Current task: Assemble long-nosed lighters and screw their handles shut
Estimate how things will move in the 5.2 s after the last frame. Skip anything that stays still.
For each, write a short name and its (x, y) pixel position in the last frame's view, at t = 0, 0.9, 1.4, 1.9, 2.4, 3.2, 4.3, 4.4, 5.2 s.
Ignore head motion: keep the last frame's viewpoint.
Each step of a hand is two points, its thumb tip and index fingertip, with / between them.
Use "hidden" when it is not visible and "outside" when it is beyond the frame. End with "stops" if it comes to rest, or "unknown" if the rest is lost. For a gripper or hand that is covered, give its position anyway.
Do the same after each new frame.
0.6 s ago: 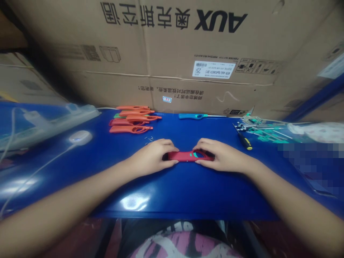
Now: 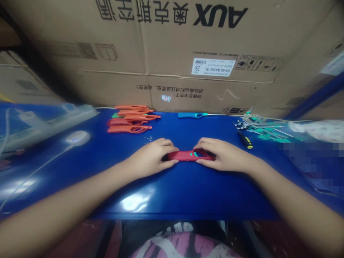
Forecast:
red long-nosed lighter with green trigger: (187, 156) (187, 156) (186, 157) (187, 156) (186, 154) (187, 146) (188, 143) (188, 145) (182, 143)
left hand: (176, 161)/(179, 154) (177, 161)/(180, 156) (175, 164)/(178, 157) (175, 162)/(178, 155) (177, 156)/(177, 153) (179, 148)/(174, 156) (177, 148)/(178, 145) (177, 150)/(179, 146) (175, 151)/(177, 145)
right hand: (199, 162)/(194, 153) (199, 162)/(194, 153) (198, 162)/(193, 153) (200, 160)/(193, 152) (198, 159)/(195, 158) (198, 156)/(193, 140) (204, 148)/(201, 144) (204, 147)/(202, 147) (207, 142)/(204, 140)

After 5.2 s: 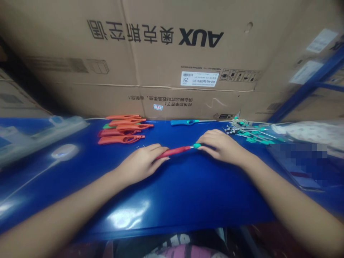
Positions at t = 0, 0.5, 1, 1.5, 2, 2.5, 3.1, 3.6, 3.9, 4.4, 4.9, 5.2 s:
red long-nosed lighter with green trigger: (175, 151) (171, 158) (173, 165) (184, 160) (184, 161) (183, 165) (183, 167) (183, 170) (185, 168) (190, 167) stops
black and yellow screwdriver: (235, 146) (235, 146) (235, 146) (235, 146) (232, 138) (173, 148) (149, 140) (143, 145) (147, 137) (201, 131) (199, 136) (197, 137)
small silver screw: hidden hidden hidden hidden hidden hidden hidden hidden (132, 150) (176, 157) (174, 165) (175, 165)
left hand: (168, 160)/(171, 154) (174, 164)/(169, 170) (171, 172)/(174, 167) (171, 168)/(172, 158) (170, 168)/(172, 160) (175, 172)/(175, 163) (173, 173)/(176, 166) (174, 176)/(177, 168) (174, 175)/(178, 165) (178, 175)/(181, 162) (178, 168)/(178, 167) (177, 167)/(178, 169)
right hand: (199, 149)/(196, 147) (192, 159)/(189, 156) (191, 163)/(190, 163) (202, 158)/(205, 155) (232, 145)/(233, 140) (178, 148)/(170, 145) (158, 137)/(154, 138) (149, 144)/(147, 145) (158, 134)/(157, 135) (210, 118)/(203, 129) (205, 123)/(200, 133) (203, 125)/(199, 134)

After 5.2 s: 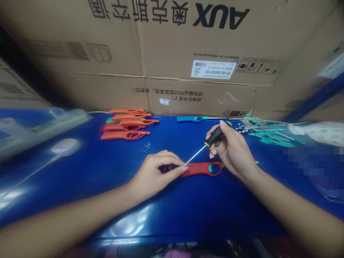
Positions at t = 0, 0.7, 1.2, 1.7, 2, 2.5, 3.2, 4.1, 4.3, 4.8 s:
black and yellow screwdriver: (214, 136) (228, 148) (223, 142) (218, 146) (214, 148) (202, 150) (201, 141) (209, 144) (216, 147) (202, 148)
small silver screw: (184, 166) (189, 176) (187, 176) (187, 171) (186, 172) hidden hidden hidden hidden hidden
left hand: (187, 169)/(188, 171) (188, 178)/(190, 179) (192, 183)/(191, 171) (185, 178)/(191, 166) (186, 180)/(192, 167) (186, 180)/(192, 169) (187, 180)/(195, 168) stops
right hand: (220, 122)/(213, 133) (217, 153)/(228, 131) (211, 153)/(231, 119) (204, 158)/(226, 128) (201, 161)/(219, 131) (193, 164)/(197, 130) (195, 143)/(191, 126) (202, 140)/(187, 126) (200, 147)/(194, 127) (204, 142)/(187, 123)

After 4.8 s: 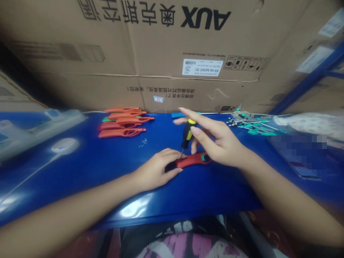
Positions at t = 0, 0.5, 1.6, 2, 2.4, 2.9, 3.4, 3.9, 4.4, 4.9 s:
right hand: (192, 133)/(177, 117) (186, 141)/(177, 130) (189, 134)/(173, 121) (191, 139)/(174, 132) (192, 132)/(176, 118) (187, 140)/(177, 125) (185, 145)/(179, 125) (186, 148)/(177, 132) (191, 137)/(177, 122) (189, 140)/(175, 131)

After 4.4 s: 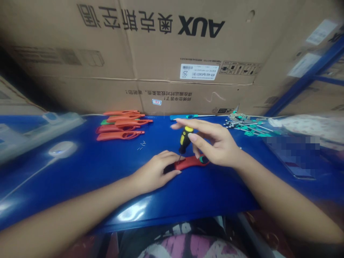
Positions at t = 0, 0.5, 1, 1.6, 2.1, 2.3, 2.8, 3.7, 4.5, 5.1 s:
red long-nosed lighter with green trigger: (192, 161) (192, 162) (190, 164) (188, 163) (189, 156) (186, 154) (184, 153) (184, 150) (182, 121) (182, 121)
black and yellow screwdriver: (185, 140) (182, 143) (182, 145) (187, 140) (214, 120) (232, 114) (230, 132) hidden (237, 139) (237, 139)
left hand: (181, 172)/(187, 161) (181, 172)/(186, 161) (181, 172)/(185, 162) (181, 171)/(184, 161) (177, 165)/(181, 152) (174, 161)/(178, 149) (176, 159)/(177, 151) (175, 154)/(177, 146) (177, 123)/(178, 120) (179, 124)/(178, 118)
right hand: (188, 139)/(175, 125) (187, 142)/(173, 134) (183, 149)/(170, 135) (181, 149)/(174, 133) (202, 124)/(210, 115) (221, 116)/(229, 113) (232, 139)/(226, 135) (211, 141)/(206, 130) (204, 144)/(196, 135) (204, 145)/(195, 136)

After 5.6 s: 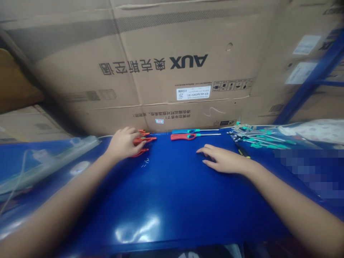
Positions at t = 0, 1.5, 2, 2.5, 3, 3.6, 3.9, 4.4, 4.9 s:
red-orange lighter handle shell: hidden hidden (139, 141) (179, 174) (176, 171) (182, 153) (180, 161) (181, 167) (180, 170)
small silver screw: hidden hidden hidden hidden hidden (163, 160) (163, 160) (147, 161) hidden
left hand: (146, 141)/(144, 138) (145, 143)/(145, 145) (143, 141)/(143, 143) (175, 175)/(176, 175) (172, 174)/(177, 162) (157, 164)/(162, 158) (163, 159)/(163, 160) (148, 159)/(148, 160) (168, 176)/(173, 162)
right hand: (204, 161)/(197, 154) (201, 164)/(195, 156) (201, 163)/(196, 157) (188, 185)/(180, 172) (189, 178)/(189, 178) (192, 160)/(194, 162) (192, 166)/(192, 167) (193, 175)/(195, 177) (195, 177)/(196, 179)

